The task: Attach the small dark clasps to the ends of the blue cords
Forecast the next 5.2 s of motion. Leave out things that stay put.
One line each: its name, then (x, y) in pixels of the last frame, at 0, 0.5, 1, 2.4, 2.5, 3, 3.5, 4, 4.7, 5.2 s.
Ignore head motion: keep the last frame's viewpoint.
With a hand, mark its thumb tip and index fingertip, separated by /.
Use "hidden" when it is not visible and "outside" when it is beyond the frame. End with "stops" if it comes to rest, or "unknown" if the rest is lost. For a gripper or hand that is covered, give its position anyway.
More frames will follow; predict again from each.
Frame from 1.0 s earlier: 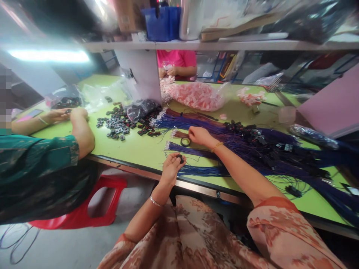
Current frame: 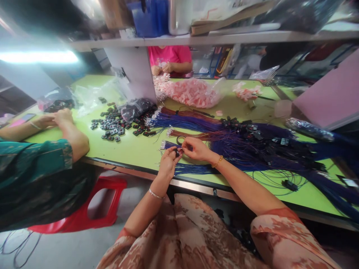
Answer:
small black clasp: hidden hidden hidden (145, 143) (142, 144) (156, 152) (168, 157) (168, 157) (170, 161) (168, 161)
left hand: (176, 151)/(175, 148) (179, 150)/(178, 149) (181, 150)/(178, 149) (145, 143)/(146, 142) (143, 145)/(145, 141) (158, 155)/(157, 147) (169, 160)/(169, 152) (171, 161)/(169, 153) (173, 164)/(170, 157) (172, 164)/(170, 157)
right hand: (184, 150)/(184, 151) (182, 151)/(182, 153) (183, 152)/(183, 153) (180, 162)/(180, 163) (180, 162)/(181, 164) (175, 159)/(175, 161) (175, 160)/(179, 161) (176, 161)/(178, 162) (176, 161)/(176, 164) (186, 146)/(185, 148)

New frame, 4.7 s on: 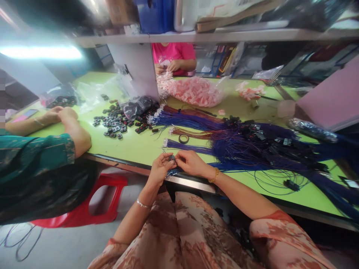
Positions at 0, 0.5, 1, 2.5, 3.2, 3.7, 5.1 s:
small black clasp: (172, 158) (171, 158) (172, 156) (175, 158) (177, 152) stops
thin purple-blue cord: hidden (201, 150) (198, 147) (201, 158) (200, 154) (200, 154) hidden
thin brown cord: hidden hidden hidden hidden hidden (205, 134) (205, 147)
left hand: (176, 161)/(173, 154) (175, 161)/(172, 154) (175, 157)/(173, 152) (175, 156)/(173, 154) (178, 152)/(175, 150) stops
right hand: (178, 158)/(178, 161) (188, 144)/(187, 146) (175, 142)/(175, 144) (179, 159)/(179, 161) (187, 136)/(187, 139) (191, 130)/(190, 131) (183, 152)/(184, 153)

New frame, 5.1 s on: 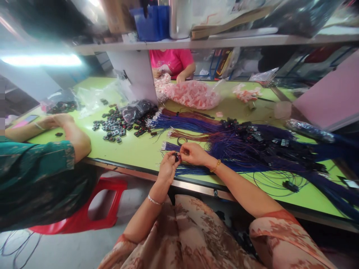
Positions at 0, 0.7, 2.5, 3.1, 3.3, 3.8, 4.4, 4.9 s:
small black clasp: hidden hidden hidden (157, 152) (164, 157) (168, 158) (170, 160) (167, 162)
right hand: (181, 155)/(182, 156) (182, 156)/(183, 157) (177, 162)/(178, 164) (177, 160)/(177, 161) (174, 160)/(175, 162) (175, 161)/(179, 164) (175, 162)/(177, 165) (177, 153)/(176, 154)

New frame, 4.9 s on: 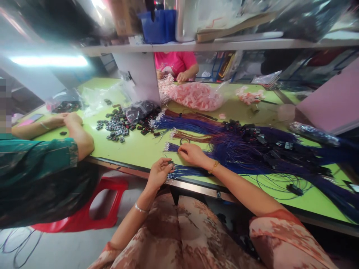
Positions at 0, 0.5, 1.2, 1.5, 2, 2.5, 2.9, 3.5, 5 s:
small black clasp: (170, 162) (171, 162) (175, 156) (176, 157) (177, 157) (177, 154) (177, 155) (177, 154) (180, 152)
thin purple-blue cord: (197, 152) (195, 151) (202, 157) (202, 159) (202, 160) (199, 157) (199, 156) (199, 156) hidden
thin brown cord: hidden hidden hidden hidden hidden hidden (204, 138) (202, 140) (206, 151)
left hand: (175, 165)/(172, 161) (176, 165)/(173, 160) (176, 156)/(175, 152) (176, 156)/(176, 153) (177, 157)/(176, 154) (178, 154)/(176, 152) (178, 154)/(177, 152) (179, 155)/(177, 152) (183, 153)/(180, 150)
right hand: (180, 153)/(179, 155) (176, 149)/(176, 150) (183, 159)/(184, 159) (183, 159)/(183, 159) (181, 160)/(181, 161) (185, 144)/(184, 147) (188, 134)/(188, 136) (180, 140)/(179, 142) (184, 152)/(187, 156)

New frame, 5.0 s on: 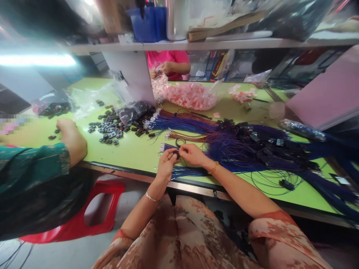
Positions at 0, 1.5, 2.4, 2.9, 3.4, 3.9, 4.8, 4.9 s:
small black clasp: hidden hidden (139, 153) (154, 158) (162, 160) stops
left hand: (179, 154)/(176, 151) (120, 148)/(122, 143) (139, 149)/(140, 148) (152, 158)/(153, 155) (162, 162)/(162, 156) (164, 163)/(164, 155) (167, 164)/(165, 158) (167, 164)/(165, 158)
right hand: (180, 153)/(183, 157) (233, 129)/(238, 124) (174, 164)/(174, 166) (171, 163)/(171, 163) (173, 161)/(173, 162) (174, 162)/(174, 164) (171, 164)/(172, 167) (171, 165)/(171, 168)

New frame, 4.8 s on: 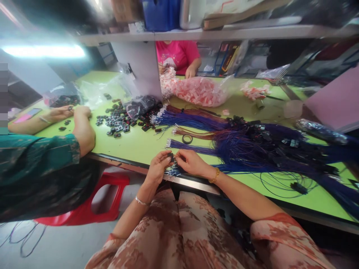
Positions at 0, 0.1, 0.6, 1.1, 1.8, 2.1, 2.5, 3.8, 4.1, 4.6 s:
small black clasp: (171, 156) (171, 157) (170, 158) (171, 156) (173, 155) (173, 156) (176, 157) (179, 153) (180, 153) (180, 149)
thin purple-blue cord: hidden hidden (199, 149) (198, 149) (200, 155) (201, 157) (201, 158) (202, 153) (202, 153) hidden
left hand: (173, 159)/(172, 153) (173, 160)/(171, 154) (173, 160)/(171, 154) (173, 158)/(172, 152) (173, 155)/(173, 150) (173, 156)/(174, 151) (175, 156)/(175, 152) (181, 154)/(179, 150) (180, 154)/(179, 150) (181, 151)/(178, 147)
right hand: (177, 159)/(178, 163) (177, 160)/(177, 164) (184, 146)/(185, 147) (181, 143)/(181, 145) (182, 156)/(182, 157) (182, 157)/(181, 158) (180, 159)/(179, 160) (196, 134)/(195, 135) (194, 132)/(194, 133) (187, 144)/(187, 146)

